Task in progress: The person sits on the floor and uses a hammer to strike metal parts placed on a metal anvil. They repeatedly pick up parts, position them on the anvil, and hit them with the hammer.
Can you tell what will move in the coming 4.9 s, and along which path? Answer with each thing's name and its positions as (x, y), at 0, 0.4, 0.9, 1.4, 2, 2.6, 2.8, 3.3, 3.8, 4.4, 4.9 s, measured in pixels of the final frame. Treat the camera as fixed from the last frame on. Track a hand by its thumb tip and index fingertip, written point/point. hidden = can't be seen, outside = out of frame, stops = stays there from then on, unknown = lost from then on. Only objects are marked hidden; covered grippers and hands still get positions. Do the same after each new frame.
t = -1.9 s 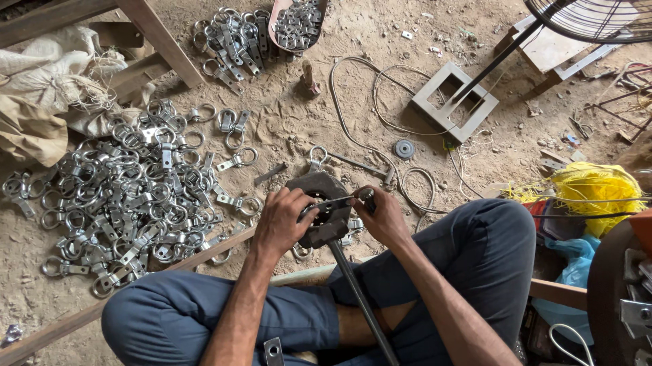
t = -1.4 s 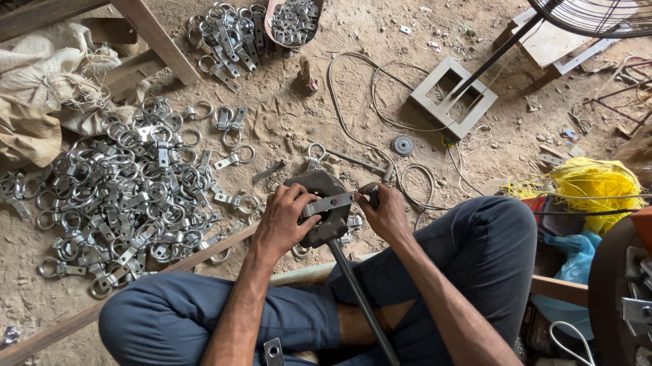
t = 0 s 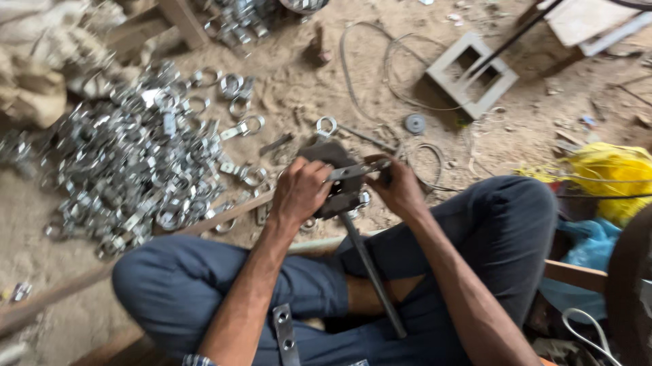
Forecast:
short steel chisel: (381, 170) (387, 170) (380, 172) (383, 173) (386, 166) (380, 182) (379, 181) (376, 174) (381, 170) (372, 166) (359, 177)
steel ring with two-hole strap: (334, 175) (331, 174) (333, 179) (334, 184) (334, 182) (325, 185) (323, 188) (322, 187) (323, 186) (305, 181) (310, 190)
left hand: (329, 182)/(330, 171) (324, 171)/(323, 173) (326, 180)/(322, 180) (329, 196)/(326, 174) (326, 195)/(323, 174) (327, 191)/(322, 174) (328, 191)/(325, 175) (335, 191)/(327, 172) (363, 165)/(362, 159) (370, 187)/(367, 150) (362, 180)/(361, 164)
right hand: (366, 180)/(370, 162) (369, 172)/(375, 172) (362, 177)/(372, 175) (366, 177)/(376, 166) (382, 167)/(381, 155) (376, 187)/(387, 174) (375, 182)/(388, 172) (372, 174)/(384, 166) (365, 175)/(377, 165) (368, 167)/(380, 152) (369, 232)/(377, 214)

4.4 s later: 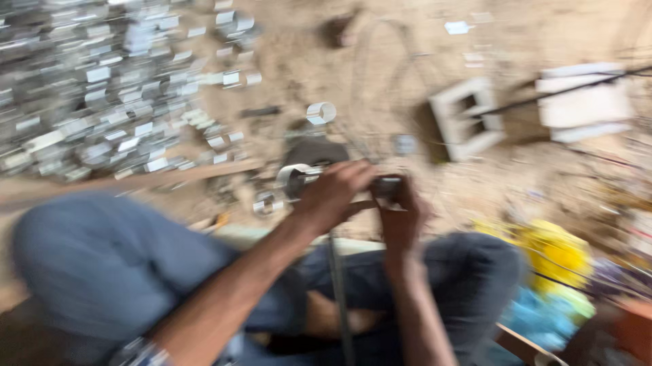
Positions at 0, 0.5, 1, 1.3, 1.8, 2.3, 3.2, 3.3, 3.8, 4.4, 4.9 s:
steel hammer: (336, 269) (336, 269) (354, 278) (399, 293) (393, 249) (424, 249) (410, 279) (414, 276) (410, 272) (490, 278) (421, 266)
short steel chisel: (377, 185) (356, 190) (352, 184) (355, 183) (357, 187) (361, 192) (356, 172) (345, 162) (349, 167) (362, 179) (356, 170)
left hand: (366, 205)/(378, 168) (359, 194)/(363, 178) (356, 187)/(356, 178) (359, 191)/(361, 176) (365, 194)/(369, 179) (365, 197)/(364, 184) (362, 182)/(358, 169) (356, 174)/(349, 173) (358, 179)/(354, 166) (364, 191)/(359, 179) (358, 183)/(354, 171)
right hand: (372, 185)/(390, 174) (353, 252)/(365, 235) (352, 297)/(362, 279) (395, 317)/(386, 293) (393, 263)/(381, 260) (419, 268)/(417, 257) (428, 280)/(394, 282) (430, 276)/(396, 278) (426, 271)/(394, 276) (478, 294)/(472, 280) (428, 268)/(403, 276)

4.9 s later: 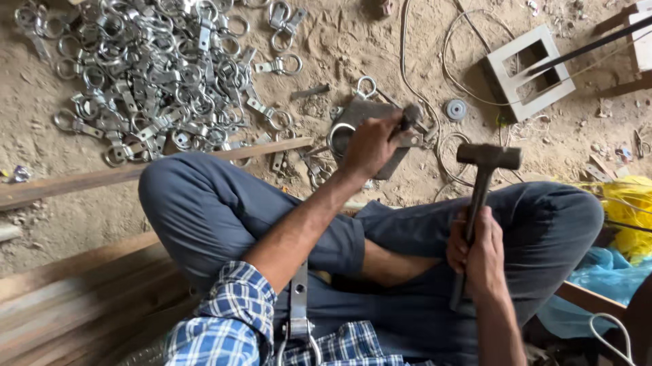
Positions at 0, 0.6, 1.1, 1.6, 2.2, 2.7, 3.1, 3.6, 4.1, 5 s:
steel hammer: (476, 206) (473, 205) (467, 200) (614, 264) (463, 224) (460, 214) stops
short steel chisel: (404, 121) (393, 136) (404, 139) (411, 142) (379, 100) (340, 76) (337, 80) (337, 84) (319, 95) (367, 116)
left hand: (407, 133)/(403, 123) (410, 148)/(405, 132) (406, 143)/(410, 129) (411, 149)/(412, 131) (390, 110)/(390, 109) (349, 99)/(348, 84) (347, 92)/(349, 97) (349, 97)/(336, 97) (332, 119)/(314, 110) (385, 129)/(373, 130)
right hand: (484, 207)/(456, 218) (486, 203)/(458, 213) (480, 201)/(451, 212) (557, 251)/(539, 243) (474, 217)/(448, 227) (466, 210)/(444, 219) stops

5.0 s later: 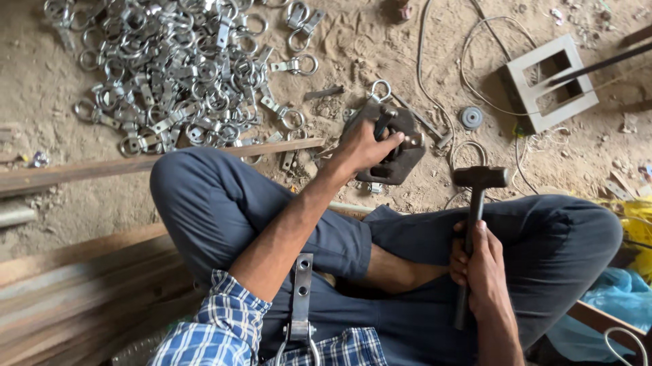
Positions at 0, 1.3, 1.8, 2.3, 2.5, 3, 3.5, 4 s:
steel hammer: (473, 226) (475, 224) (480, 218) (489, 172) (475, 160) (487, 141) (481, 142) (476, 139)
short steel chisel: (383, 124) (351, 154) (388, 148) (449, 184) (447, 186) (441, 166) (437, 163) (433, 156)
steel ring with two-hole strap: (383, 137) (381, 147) (385, 149) (385, 149) (385, 149) (379, 155) stops
left hand: (401, 138)/(388, 138) (335, 149)/(334, 144) (387, 167)/(385, 160) (433, 184)/(442, 184) (441, 189)/(440, 178) (379, 155)/(382, 150) (379, 156)/(384, 150) (404, 167)/(399, 143)
right hand: (480, 222)/(456, 230) (483, 220)/(458, 230) (468, 220)/(456, 219) (460, 181)/(463, 183) (453, 171)/(453, 177) (451, 171)/(461, 169) (450, 169)/(460, 166) (445, 162)/(454, 160)

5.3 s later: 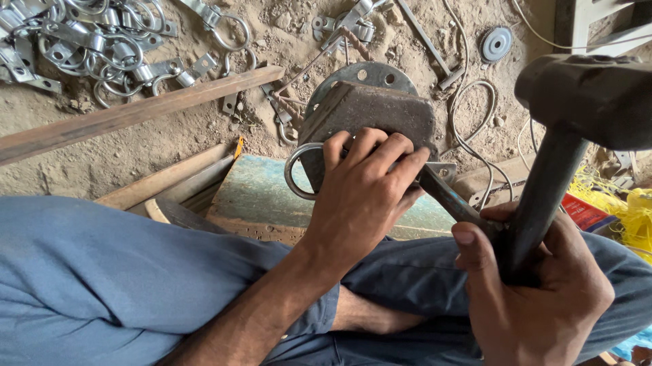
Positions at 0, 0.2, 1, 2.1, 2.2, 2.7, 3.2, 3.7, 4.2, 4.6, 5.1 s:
steel hammer: (545, 188) (541, 189) (583, 290) (527, 355) outside (509, 322) (526, 315) stops
short steel chisel: (455, 205) (453, 208) (449, 189) (440, 185) (441, 186) (423, 182) (415, 179) (409, 179) (400, 177) (408, 186) (409, 176)
steel ring with two-hole strap: (365, 171) (362, 172) (352, 160) (354, 161) (354, 161) (354, 161) (383, 176) (372, 163) (365, 156) (370, 161) (364, 158)
left hand: (420, 196)/(423, 152) (427, 205)/(430, 154) (440, 199)/(451, 171) (439, 202)/(446, 167) (435, 201)/(445, 169) (424, 195)/(436, 163) (441, 200)/(440, 176) (426, 195)/(423, 178) (417, 194)/(413, 172) (425, 197)/(423, 160) (424, 191)/(425, 166)
right hand: (467, 226)/(491, 215) (460, 228)/(483, 219) (576, 337)/(520, 299) outside/(489, 351) outside (520, 351)/(472, 330) (545, 331)/(493, 319) (544, 330)/(491, 323) (550, 331)/(493, 324) (548, 329)/(490, 320) (550, 330)/(488, 320)

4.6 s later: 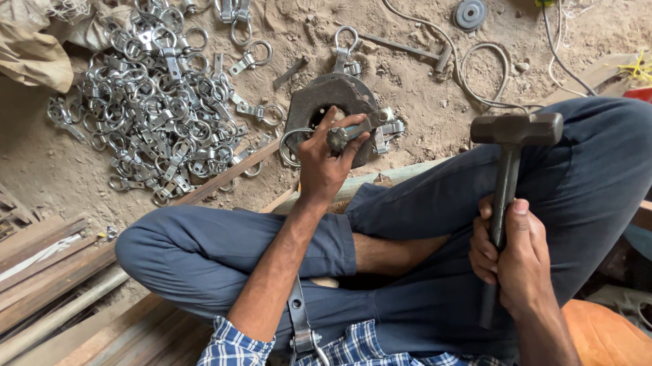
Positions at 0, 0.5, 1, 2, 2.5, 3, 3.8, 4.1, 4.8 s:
steel hammer: (504, 191) (499, 191) (500, 188) (418, 188) (411, 185) (472, 217) (466, 194) (465, 193) (511, 172)
short steel chisel: (348, 134) (350, 129) (353, 127) (369, 123) (369, 135) (340, 120) (347, 125) (351, 122) (368, 123)
left hand: (365, 137)/(349, 115) (366, 134)/(360, 119) (368, 132)/(362, 120) (377, 133)/(371, 112) (382, 140)/(380, 127) (356, 124)/(357, 113) (364, 129)/(358, 121) (366, 128)/(360, 117) (381, 133)/(372, 111)
right hand: (523, 198)/(482, 215) (520, 196)/(477, 215) (518, 194)/(476, 213) (418, 202)/(417, 206) (419, 202)/(427, 191) (483, 219)/(453, 228) (480, 196)/(450, 208) (478, 195)/(446, 208) (505, 191)/(482, 210)

